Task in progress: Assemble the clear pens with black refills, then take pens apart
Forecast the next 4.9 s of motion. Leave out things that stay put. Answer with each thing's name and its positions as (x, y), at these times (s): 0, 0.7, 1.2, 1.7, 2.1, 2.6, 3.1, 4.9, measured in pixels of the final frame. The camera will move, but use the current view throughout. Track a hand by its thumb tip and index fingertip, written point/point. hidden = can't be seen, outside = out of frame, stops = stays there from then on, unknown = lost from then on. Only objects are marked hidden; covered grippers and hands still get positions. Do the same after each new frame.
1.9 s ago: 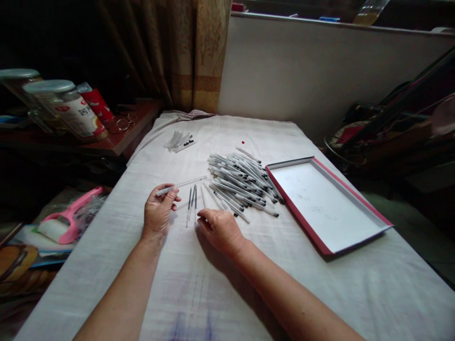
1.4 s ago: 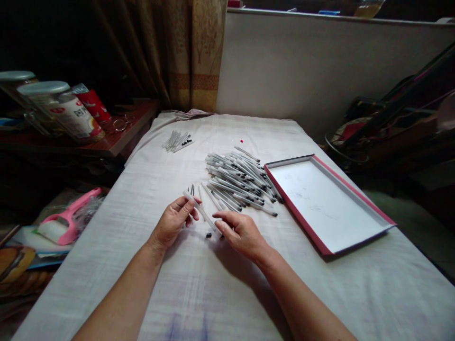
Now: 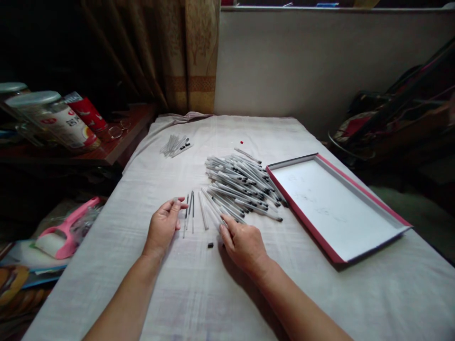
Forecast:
clear pen with black cap: hidden (228, 205) (229, 210) (208, 219) (200, 207) (221, 226) (221, 228) (227, 219)
left hand: (184, 199)/(184, 198) (200, 212)/(199, 202) (199, 214)/(201, 209) (209, 221)/(211, 219) (201, 217)/(206, 215) (216, 235)/(222, 227) (215, 235)/(222, 228) unknown
right hand: (221, 226)/(219, 219) (225, 221)/(225, 219) (244, 221)/(246, 221) (225, 238)/(225, 238) (236, 220)/(233, 226) (236, 218)/(234, 222) (236, 222)/(233, 223) (251, 207)/(247, 208)

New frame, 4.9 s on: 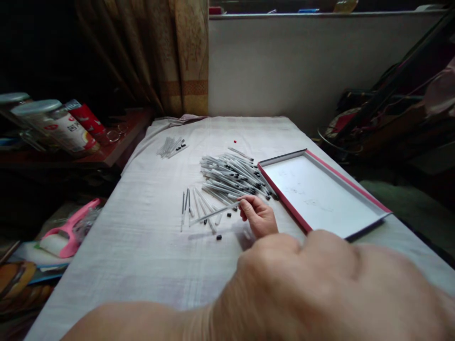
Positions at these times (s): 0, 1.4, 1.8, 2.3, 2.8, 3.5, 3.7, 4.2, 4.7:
clear pen with black cap: (217, 212) (218, 213) (218, 213) (218, 213) (217, 211) (216, 218) (214, 218) (190, 207) (179, 196)
right hand: (238, 199)/(236, 201) (229, 206)/(228, 206) (231, 209)/(228, 204) (230, 210)/(228, 207) (231, 210)/(229, 209) (228, 213)/(226, 214) (230, 209)/(231, 213) (231, 196)/(232, 195) (231, 188)/(232, 189)

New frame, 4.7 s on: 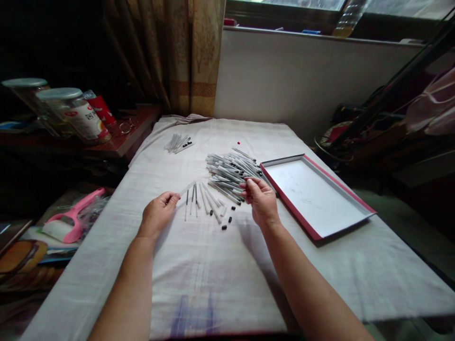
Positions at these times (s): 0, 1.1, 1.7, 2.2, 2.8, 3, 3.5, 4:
clear pen with black cap: (191, 188) (221, 206) (232, 204) (282, 182) (213, 196) (217, 198) (217, 198) hidden
clear pen with black cap: hidden (263, 203) (263, 203) (263, 203) (263, 203) (263, 203) (262, 203) (235, 214)
left hand: (179, 196)/(178, 201) (210, 212)/(209, 210) (221, 212)/(215, 219) (210, 208)/(206, 220) (214, 218)/(212, 213) (214, 218)/(212, 212) (212, 214)/(211, 214) (218, 217)/(218, 211)
right hand: (242, 181)/(241, 182) (232, 197)/(231, 202) (248, 184)/(238, 196) (282, 170)/(266, 182) (209, 190)/(211, 196) (229, 189)/(228, 194) (269, 207)/(267, 206) (248, 212)/(244, 213)

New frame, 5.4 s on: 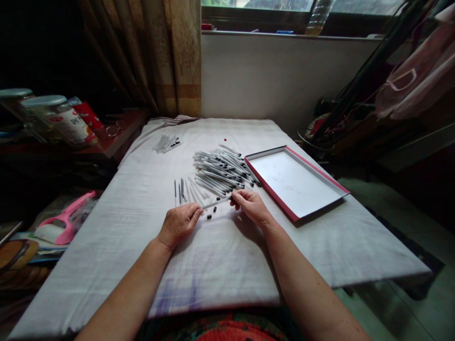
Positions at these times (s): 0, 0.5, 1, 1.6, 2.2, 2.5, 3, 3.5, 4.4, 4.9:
clear pen with black cap: (215, 203) (214, 203) (215, 204) (216, 204) (211, 202) (204, 203) (209, 202) (210, 200) (185, 188) (212, 203)
small black pen cap: hidden hidden hidden hidden (230, 195) (222, 208) (218, 211) stops
left hand: (201, 210)/(198, 216) (200, 210)/(198, 216) (201, 211)/(198, 216) (201, 211)/(199, 216) (198, 209)/(197, 214) (198, 209)/(197, 210) (198, 211)/(198, 211) (196, 209)/(196, 209) (181, 196)/(182, 195) (207, 212)/(204, 210)
right hand: (230, 194)/(232, 203) (229, 199)/(227, 195) (228, 199)/(227, 200) (228, 198)/(229, 203) (231, 199)/(229, 196) (224, 209)/(221, 210) (229, 194)/(226, 194) (237, 188)/(237, 191) (216, 207)/(214, 210) (225, 189)/(219, 195)

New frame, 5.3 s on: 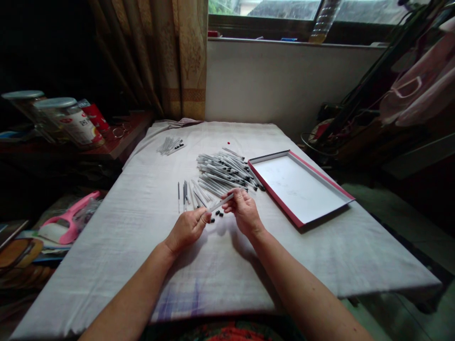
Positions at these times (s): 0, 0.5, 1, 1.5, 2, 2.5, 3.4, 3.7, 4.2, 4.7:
clear pen with black cap: (219, 205) (220, 214) (216, 200) (206, 198) (206, 198) hidden hidden hidden hidden hidden
clear pen with black cap: hidden hidden hidden hidden (223, 189) (225, 191) (212, 201) stops
left hand: (208, 212)/(204, 225) (196, 210)/(195, 208) (196, 212)/(194, 209) (191, 208)/(191, 204) (191, 206)/(191, 197) (192, 205)/(192, 195) (192, 205)/(193, 202) (196, 208)/(196, 207) (200, 211)/(198, 206) (196, 209)/(197, 214)
right hand: (241, 183)/(236, 190) (220, 189)/(221, 195) (207, 193)/(211, 197) (208, 185)/(206, 187) (231, 196)/(229, 196) (236, 197)/(234, 200) (231, 201)/(230, 199) (233, 197)/(232, 196) (231, 192)/(234, 200) (229, 194)/(228, 195)

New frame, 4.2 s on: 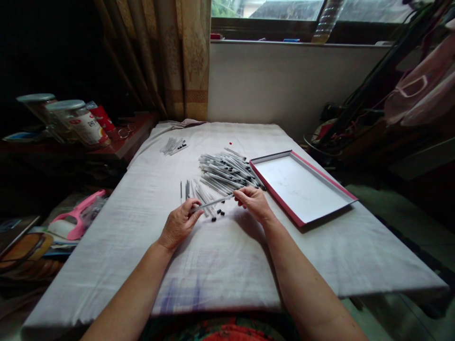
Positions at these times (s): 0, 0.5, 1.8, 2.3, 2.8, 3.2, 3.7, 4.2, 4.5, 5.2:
clear pen with black cap: (213, 203) (213, 201) (211, 200) (211, 202) (204, 198) (206, 199) (210, 202) (183, 191) (189, 197) (211, 203)
small black pen cap: hidden hidden (228, 194) (227, 196) (232, 193) (222, 205) (222, 208) stops
left hand: (201, 209)/(200, 205) (197, 207)/(198, 212) (201, 210)/(198, 209) (200, 209)/(198, 209) (193, 204)/(195, 210) (195, 205)/(196, 210) (197, 208)/(198, 211) (177, 199)/(175, 201) (187, 203)/(185, 203) (203, 212)/(198, 215)
right hand: (232, 191)/(235, 199) (230, 193)/(229, 194) (228, 193)/(228, 197) (227, 197)/(226, 196) (229, 195)/(228, 194) (223, 205)/(219, 205) (226, 193)/(226, 197) (237, 187)/(238, 187) (224, 201)/(222, 202) (224, 190)/(225, 197)

